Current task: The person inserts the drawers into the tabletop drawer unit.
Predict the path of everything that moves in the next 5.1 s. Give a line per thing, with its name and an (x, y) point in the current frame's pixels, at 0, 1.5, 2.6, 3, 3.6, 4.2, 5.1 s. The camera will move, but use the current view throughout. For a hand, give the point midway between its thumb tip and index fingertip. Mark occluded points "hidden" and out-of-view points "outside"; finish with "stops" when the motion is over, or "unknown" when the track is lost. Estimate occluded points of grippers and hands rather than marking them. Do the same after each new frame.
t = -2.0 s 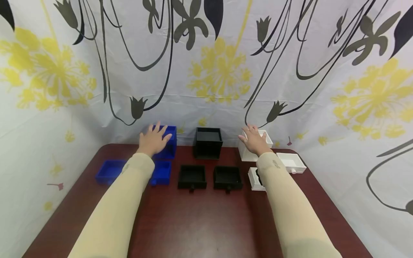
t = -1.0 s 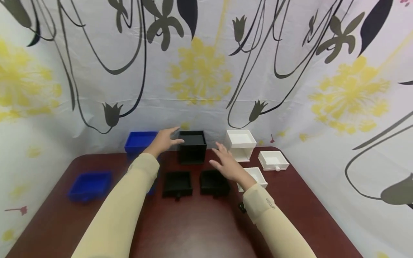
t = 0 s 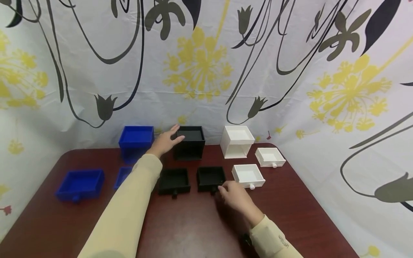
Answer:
black drawer with knob: (211, 178) (205, 168) (193, 165) (192, 164) (191, 163) stops
right hand: (222, 190) (208, 179) (197, 172) (194, 171) stops

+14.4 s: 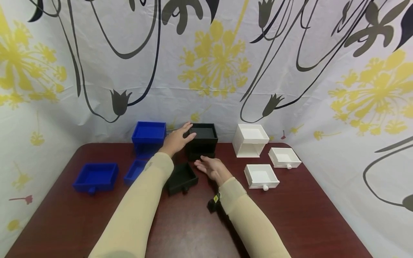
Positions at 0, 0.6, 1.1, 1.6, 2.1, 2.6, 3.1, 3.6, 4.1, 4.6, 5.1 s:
black drawer with knob: (181, 178) (181, 178) (181, 178) (181, 178) (181, 178) (181, 178) (181, 178) (181, 179) (184, 177) (190, 173) (197, 169)
right hand: (205, 157) (204, 156) (205, 156) (204, 155) (205, 156) (206, 176) (187, 191) (183, 191) (186, 189) (193, 184) (200, 179)

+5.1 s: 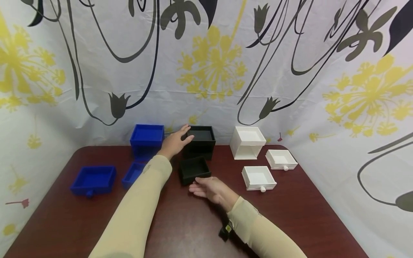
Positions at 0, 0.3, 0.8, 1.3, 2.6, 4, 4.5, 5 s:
black drawer with knob: (195, 171) (198, 168) (199, 166) (201, 160) (202, 157) stops
right hand: (198, 181) (200, 178) (201, 176) (202, 171) (204, 166) (203, 163) stops

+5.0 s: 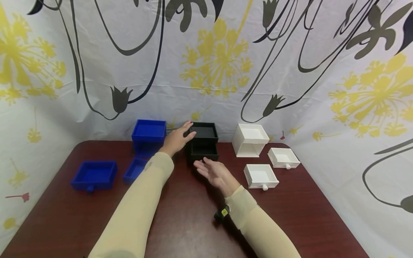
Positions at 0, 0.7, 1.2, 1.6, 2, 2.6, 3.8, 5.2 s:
right hand: (206, 159) (205, 157) (205, 155) (205, 155) (204, 155) (205, 152) stops

